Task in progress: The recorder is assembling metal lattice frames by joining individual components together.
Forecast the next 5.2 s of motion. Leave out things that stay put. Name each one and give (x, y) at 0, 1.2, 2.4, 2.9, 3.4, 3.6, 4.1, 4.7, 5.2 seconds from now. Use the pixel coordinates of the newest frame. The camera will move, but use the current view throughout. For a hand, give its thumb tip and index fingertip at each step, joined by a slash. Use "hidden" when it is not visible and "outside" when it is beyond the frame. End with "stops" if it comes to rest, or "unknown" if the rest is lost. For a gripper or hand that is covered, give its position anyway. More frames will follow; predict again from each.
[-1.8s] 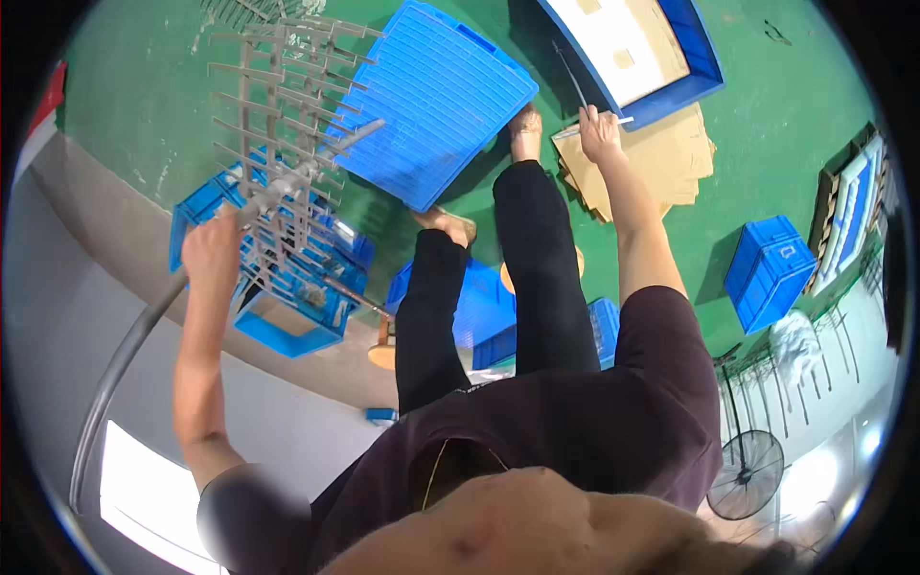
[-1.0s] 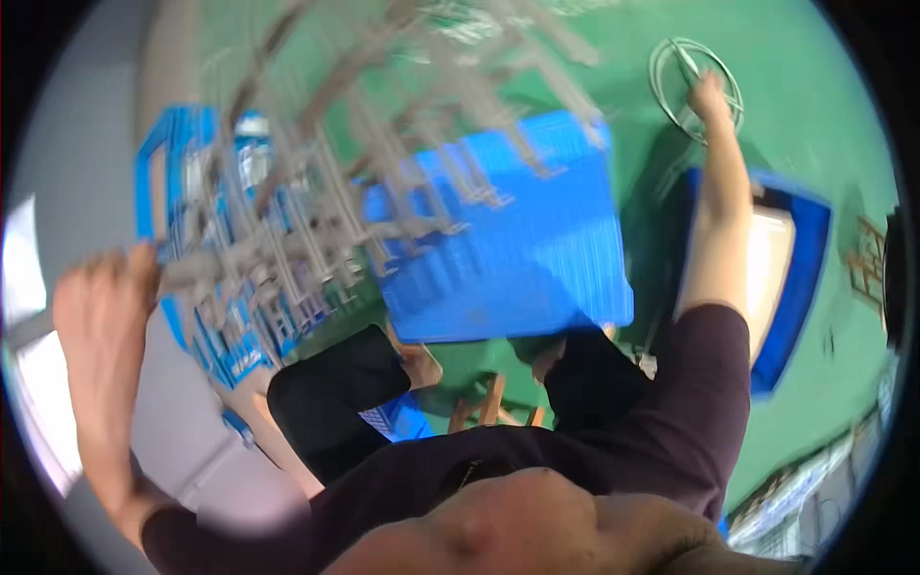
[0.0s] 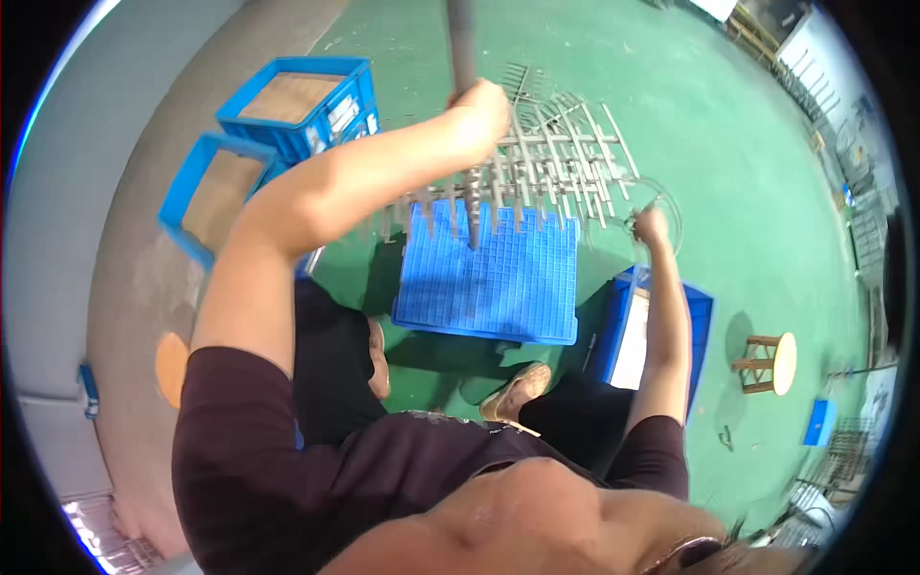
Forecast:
metal pole rack with lattice frames: (474, 165) (465, 173) (500, 257) (499, 258) (482, 240) (500, 221) (506, 216) (511, 199) (514, 199)
three-spoke metal ring base: (647, 220) (486, 298) (453, 246) (480, 241) (480, 242) (482, 243) (481, 243) (480, 241) (491, 241)
left hand: (471, 135)/(472, 132) (479, 143)/(470, 143) (444, 285)/(437, 286) (451, 270)/(446, 263) (450, 276)/(441, 264) (452, 278)/(443, 266) (453, 277)/(446, 264) (452, 279)/(450, 264) (465, 276)/(461, 264)
right hand: (644, 201)/(647, 215) (456, 57)/(459, 46) (700, 2)/(687, 49) outside/(658, 69) outside/(598, 32) (650, 7)/(640, 55) (678, 18)/(656, 41) (660, 47)/(647, 67) (604, 24)/(593, 49)

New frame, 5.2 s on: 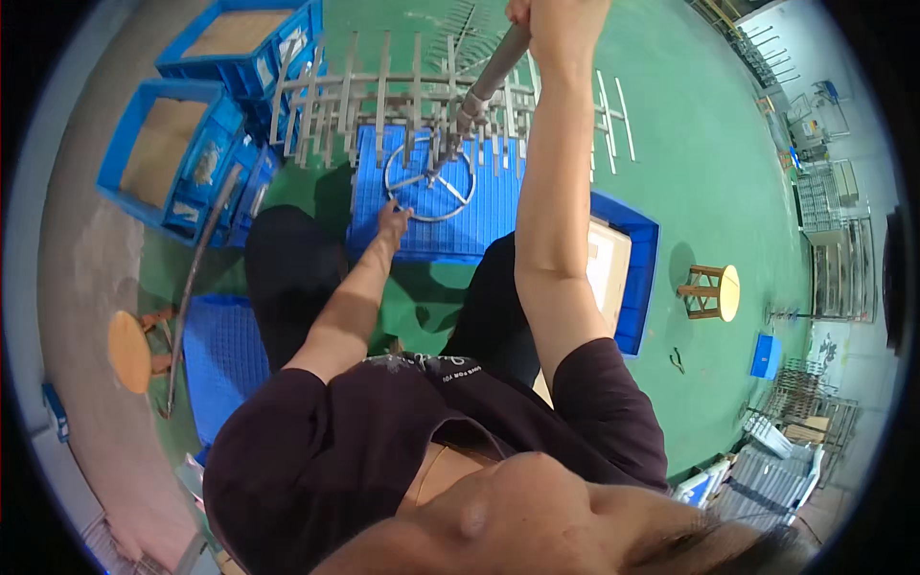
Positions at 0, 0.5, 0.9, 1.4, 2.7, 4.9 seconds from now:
metal pole rack with lattice frames: (471, 108) (459, 98) (480, 98) (473, 107) (485, 110) (437, 117)
three-spoke metal ring base: (430, 178) (409, 173) (425, 182) stops
T-handle socket wrench: hidden hidden hidden hidden (519, 314) (426, 266)
left hand: (406, 212)/(401, 201) (392, 206)/(383, 197) (472, 73)/(452, 21) (525, 56)/(511, 66) (518, 12)/(496, 34) (488, 10)/(474, 40)
right hand: outside outside outside outside (504, 339)/(507, 335) (422, 307)/(420, 314)

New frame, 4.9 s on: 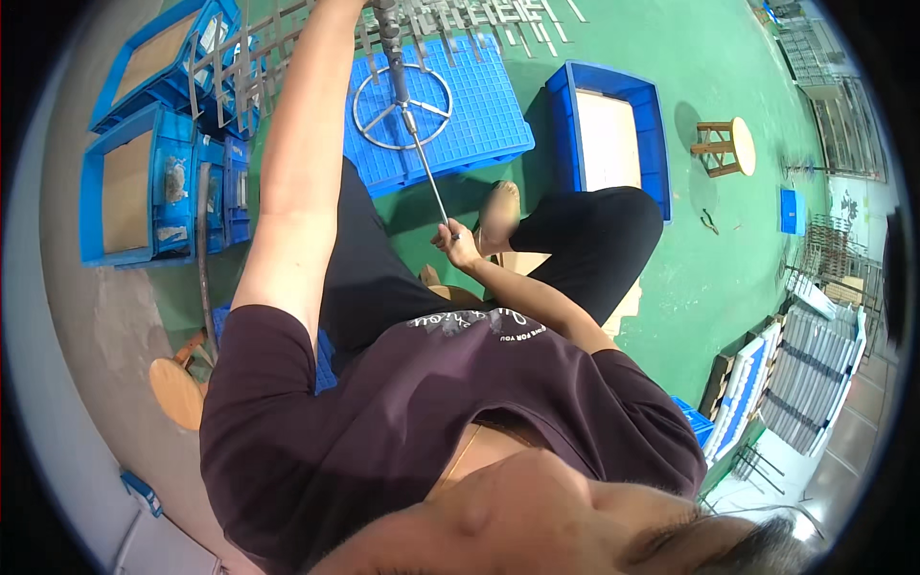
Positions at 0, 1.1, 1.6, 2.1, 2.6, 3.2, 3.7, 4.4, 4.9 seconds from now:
T-handle socket wrench: (433, 187) (426, 183) (421, 179) (418, 175) (414, 174) (416, 173) (409, 171) (393, 172) (403, 168)
right hand: (441, 229)/(441, 237) (442, 213)/(417, 228) (427, 230)/(437, 226) (422, 223)/(435, 227) (423, 217)/(424, 231) (442, 209)/(424, 219) (431, 217)/(418, 217) (409, 216)/(394, 219) (398, 224)/(401, 225)

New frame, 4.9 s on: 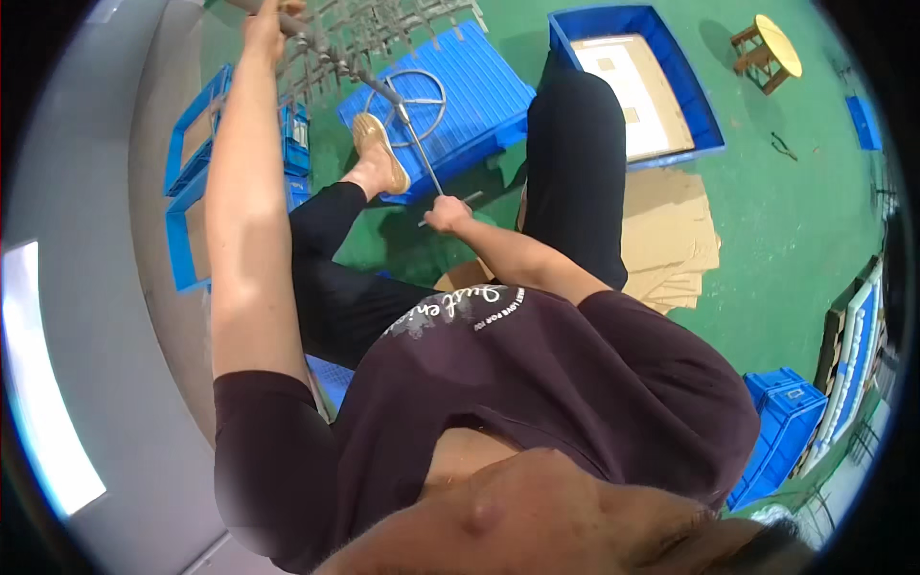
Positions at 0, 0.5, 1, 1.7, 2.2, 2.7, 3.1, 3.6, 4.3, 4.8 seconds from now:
T-handle socket wrench: (425, 164) (437, 165) (438, 163) (440, 166) (436, 179) (440, 165) (437, 172) stops
left hand: outside outside/(279, 6) (445, 190)/(440, 184) (465, 211)/(454, 223) (456, 224)/(441, 238) (463, 208)/(453, 225) (459, 220)/(444, 234) (438, 187)/(454, 192) (443, 184)/(450, 182) (446, 186)/(447, 187)
right hand: (434, 215)/(440, 216) (468, 207)/(474, 203) (460, 194)/(465, 194) (470, 197)/(478, 196) (460, 200)/(467, 203) (466, 184)/(474, 188) (460, 191)/(467, 197) (461, 187)/(467, 193) (474, 185)/(480, 192) (464, 194)/(468, 204)

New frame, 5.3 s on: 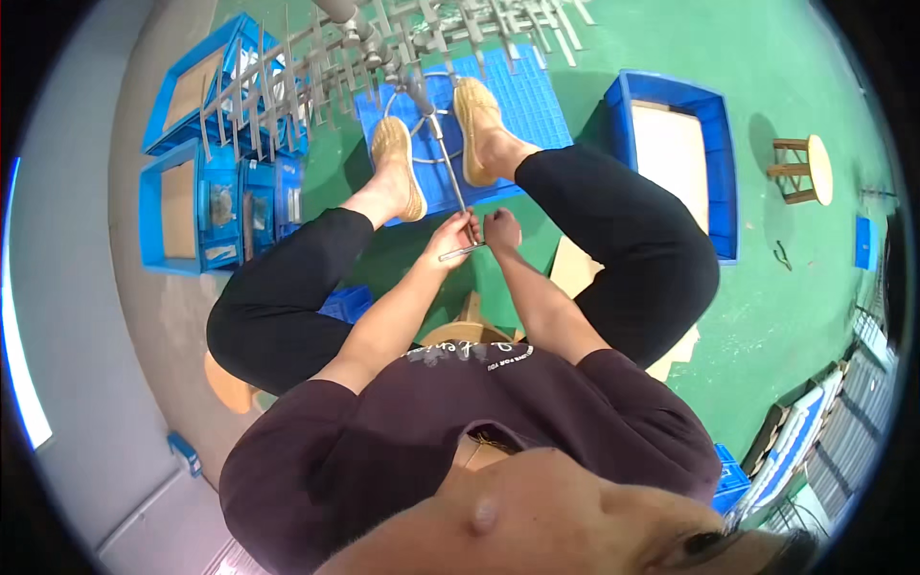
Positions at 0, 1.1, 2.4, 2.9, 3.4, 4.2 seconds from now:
T-handle socket wrench: (456, 190) (470, 179) (454, 184) (471, 174) (480, 183) (461, 172)
left hand: (467, 215)/(472, 210) (478, 198)/(480, 211) (465, 204)/(468, 214) (487, 212)/(485, 225) (491, 235)/(481, 239) (468, 220)/(458, 233)
right hand: (494, 217)/(495, 225) (505, 216)/(499, 216) (484, 232)/(486, 238) (488, 235)/(493, 231) (492, 248)/(498, 249) (481, 233)/(491, 236)

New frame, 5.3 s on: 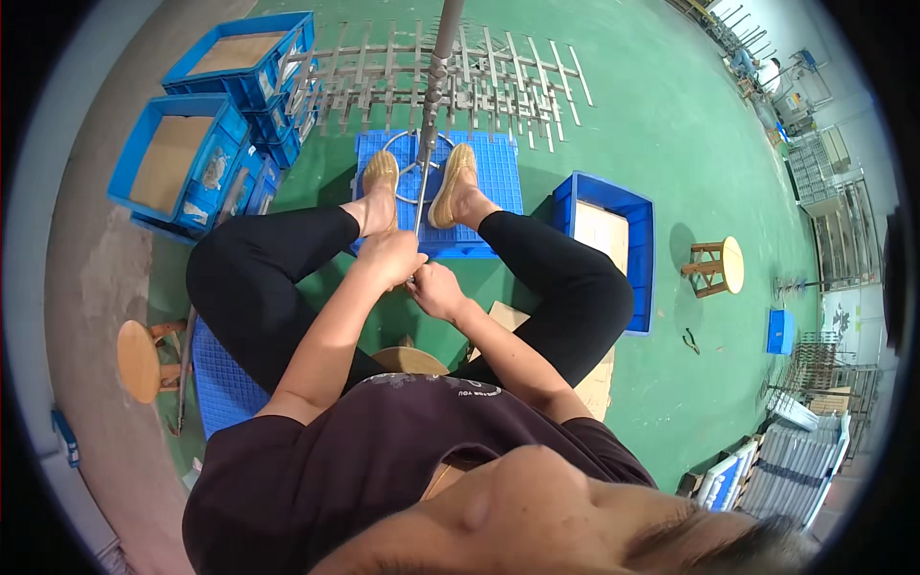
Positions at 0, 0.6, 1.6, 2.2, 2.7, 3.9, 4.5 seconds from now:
left hand: (416, 260)/(400, 268) (418, 253)/(405, 250) (417, 258)/(406, 260) (424, 260)/(410, 265) (419, 243)/(420, 256) (412, 136)/(420, 135) (408, 156)/(413, 154)
right hand: (412, 286)/(421, 286) (409, 279)/(417, 283) (416, 279)/(424, 279) (432, 272)/(443, 273) (452, 268)/(435, 257) (432, 253)/(426, 250) (432, 264)/(425, 261)

